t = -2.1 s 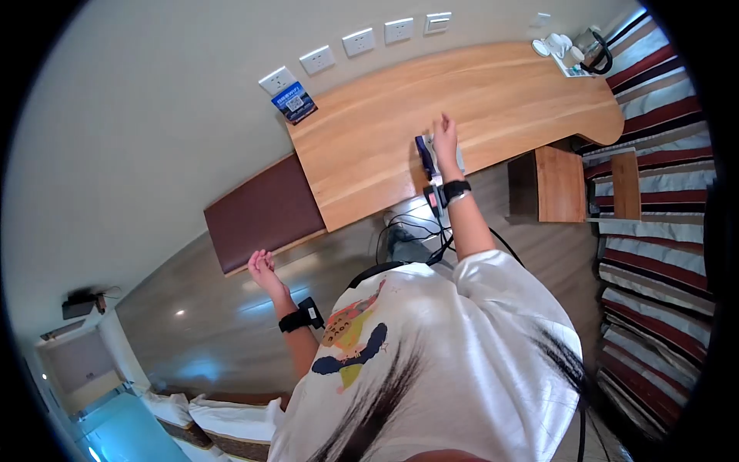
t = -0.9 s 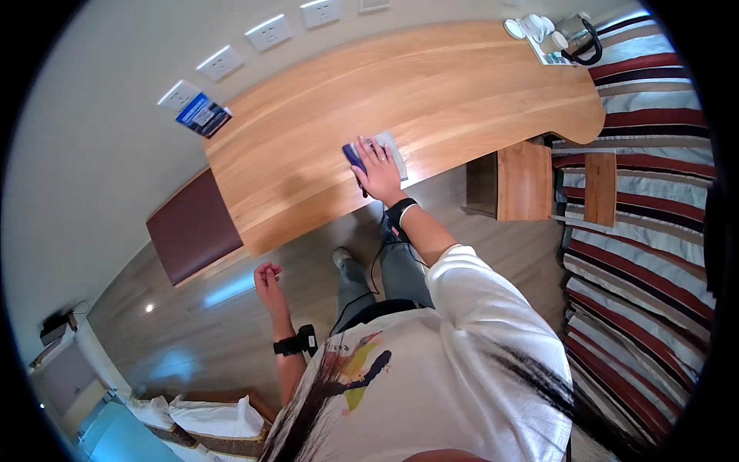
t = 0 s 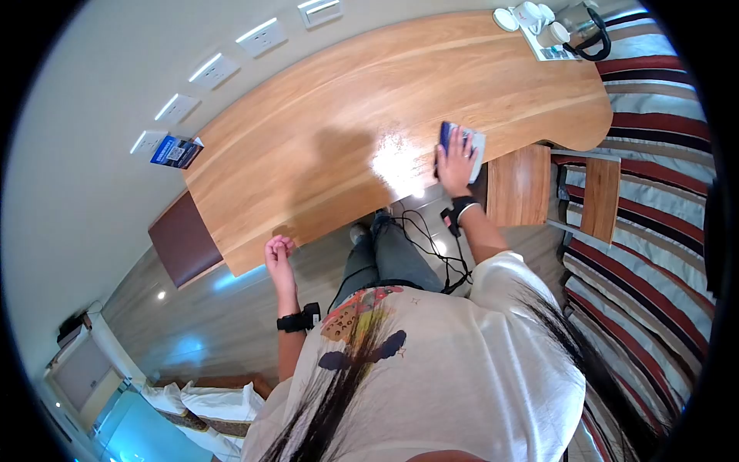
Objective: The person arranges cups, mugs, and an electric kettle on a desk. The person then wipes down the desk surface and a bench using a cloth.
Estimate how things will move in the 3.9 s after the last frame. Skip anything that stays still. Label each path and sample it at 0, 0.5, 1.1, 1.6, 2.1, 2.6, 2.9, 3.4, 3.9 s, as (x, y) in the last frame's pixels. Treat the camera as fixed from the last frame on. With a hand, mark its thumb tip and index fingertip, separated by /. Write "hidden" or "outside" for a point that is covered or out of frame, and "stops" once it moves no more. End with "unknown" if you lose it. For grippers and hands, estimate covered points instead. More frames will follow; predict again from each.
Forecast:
grey and blue cloth: (460, 151) (320, 215) (375, 163) (490, 88) (471, 86) (301, 130) (264, 152) (379, 47) (465, 30)
left hand: (278, 240)/(280, 234) (251, 291)/(252, 286) (266, 253)/(272, 246) (294, 198)/(301, 195) (283, 217)/(289, 211) (246, 281)/(247, 275) (241, 286)/(242, 280) (268, 234)/(270, 226) (274, 210)/(276, 204)
right hand: (438, 145)/(456, 127) (304, 235)/(303, 205) (360, 172)/(357, 147) (476, 82)/(487, 69) (457, 77)/(474, 68) (285, 139)/(288, 113) (257, 165)/(251, 141) (364, 56)/(361, 37) (452, 28)/(460, 16)

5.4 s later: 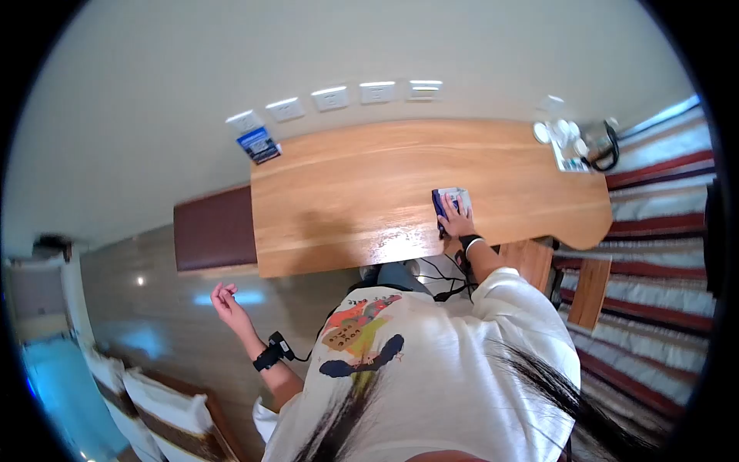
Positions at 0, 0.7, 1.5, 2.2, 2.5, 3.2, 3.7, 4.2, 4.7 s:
grey and blue cloth: (451, 208) (464, 224) (453, 178) (492, 147) (505, 136) (528, 165) (536, 160) (543, 169) (528, 205)
left hand: (225, 287)/(223, 279) (452, 203)/(452, 197) (461, 181)/(452, 163) unknown
right hand: (438, 215)/(442, 195) (586, 267)/(580, 264) (564, 223)/(573, 220) (570, 215)/(579, 213) stops

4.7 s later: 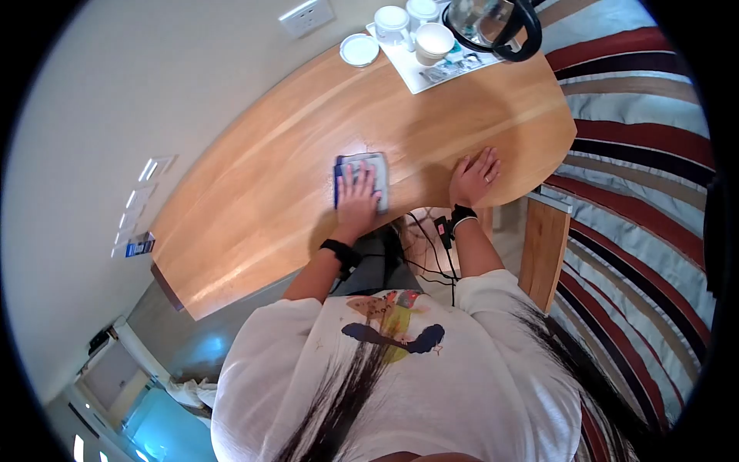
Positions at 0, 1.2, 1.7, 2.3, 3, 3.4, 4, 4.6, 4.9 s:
grey and blue cloth: (361, 181) (357, 214) (435, 155) (440, 171) (555, 141) (564, 129) (419, 147) (393, 145) (342, 224)
left hand: (380, 190)/(372, 164) (387, 214)/(367, 192) (445, 168)/(451, 145) (347, 159)/(352, 145) (349, 162)/(353, 148) (319, 171)/(322, 159) (341, 172)/(343, 160) (307, 221)/(309, 210) (238, 247)/(241, 235)
right hand: (468, 155)/(490, 145) (469, 158)/(490, 147) (476, 180)/(496, 167) (423, 170)/(440, 146) (550, 128)/(565, 122) (558, 115)/(573, 111) (416, 157)/(408, 138) (376, 148)/(380, 123) (327, 226)/(325, 207)

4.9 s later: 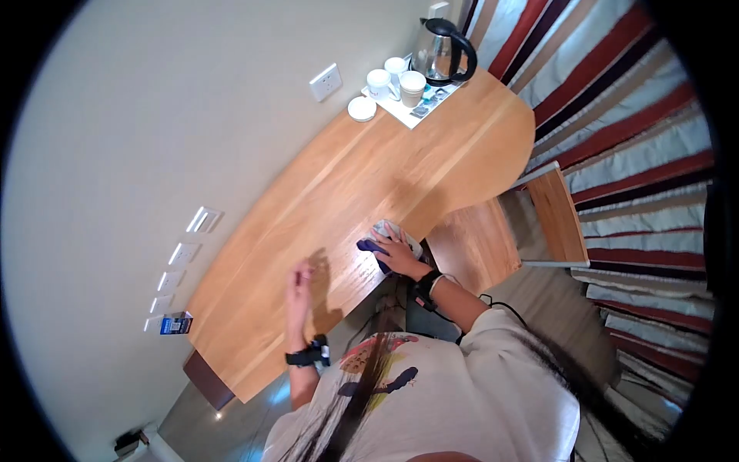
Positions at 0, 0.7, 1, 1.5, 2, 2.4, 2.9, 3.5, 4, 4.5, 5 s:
grey and blue cloth: (389, 245) (579, 352) (609, 371) (598, 408) (645, 305) (648, 245) (632, 192) (574, 89) (505, 98) (436, 50) (478, 75)
wooden chair with metal frame: (491, 239) (491, 239) (491, 239) (491, 239) (491, 239) (491, 239) (491, 239) (491, 239) (491, 239) (491, 239) (504, 249)
left hand: (304, 270)/(303, 260) (305, 321)/(306, 309) (447, 334)/(451, 317) (552, 313)/(553, 303) (576, 215)/(567, 213) (580, 200)/(573, 199) (553, 306)/(544, 307) (564, 266)/(557, 268) (554, 240)/(545, 244) (560, 274)/(557, 294) (566, 281)/(563, 278)
right hand: (376, 252)/(371, 236) (591, 363)/(596, 345) (618, 381)/(624, 367) (602, 416)/(608, 405) (651, 313)/(651, 301) (649, 248)/(651, 237) (638, 175)/(629, 176) (578, 80)/(565, 76) (500, 108)/(493, 87) (437, 52)/(435, 40) (480, 78)/(475, 71)

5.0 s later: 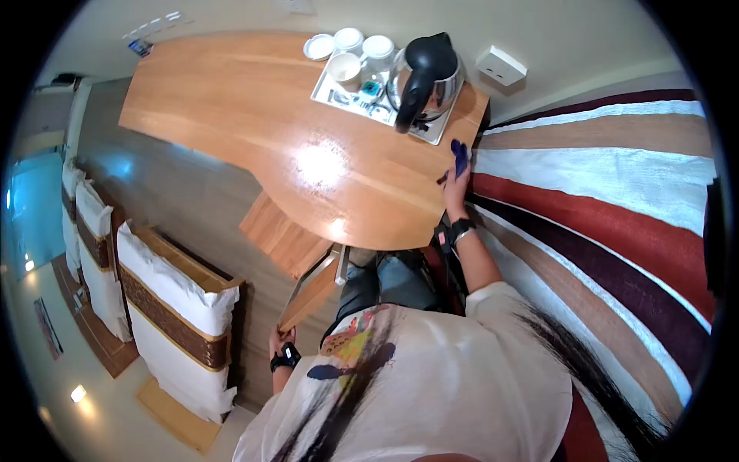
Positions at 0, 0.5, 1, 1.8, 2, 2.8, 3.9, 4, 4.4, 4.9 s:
grey and blue cloth: (458, 158) (436, 218) (390, 237) (387, 231) (393, 226) (390, 226) (382, 213) (389, 212) (376, 223) (378, 230)
wooden chair with metal frame: (294, 252) (293, 241) (267, 250) (254, 282) stops
left hand: (274, 323)/(280, 320) (279, 321)/(276, 315) (223, 314)/(223, 312) (217, 347)/(222, 347) (194, 344)/(193, 350) (202, 323)/(206, 321) (233, 312)/(238, 309) (218, 292)/(224, 288) (168, 253)/(172, 247) (131, 204)/(135, 200)
right hand: (453, 162)/(464, 154) (428, 216)/(435, 212) (396, 221)/(385, 217) (393, 218)/(391, 216) (402, 207)/(394, 206) (392, 201)/(387, 204) (398, 203)/(394, 200) (400, 200)/(399, 194) (399, 215)/(384, 210) (398, 217)/(389, 216)

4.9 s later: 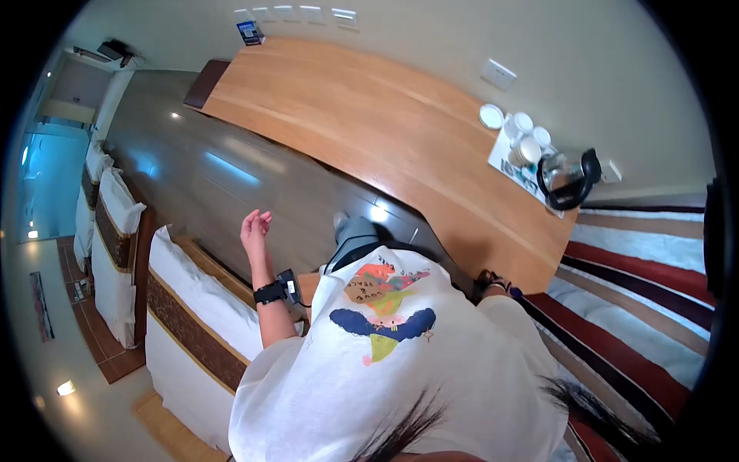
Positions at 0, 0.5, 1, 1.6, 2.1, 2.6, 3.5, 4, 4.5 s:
grey and blue cloth: (491, 280) (452, 238) (382, 183) (314, 153) (249, 126) (239, 130) (248, 118) (233, 134) (236, 104)
left hand: (255, 211)/(259, 207) (162, 216)/(172, 212) (147, 195)/(154, 193) (133, 175)/(137, 174) (126, 128)/(131, 128) (178, 93)/(178, 95) (213, 114)/(216, 103) (202, 97)/(203, 98) (216, 64)/(218, 66)
right hand: (513, 270)/(498, 268) (463, 215)/(454, 220) (385, 158)/(384, 168) (315, 135)/(320, 147) (249, 120)/(254, 132) (240, 126)/(241, 137) (247, 115)/(250, 115) (228, 138)/(232, 136) (238, 110)/(234, 99)

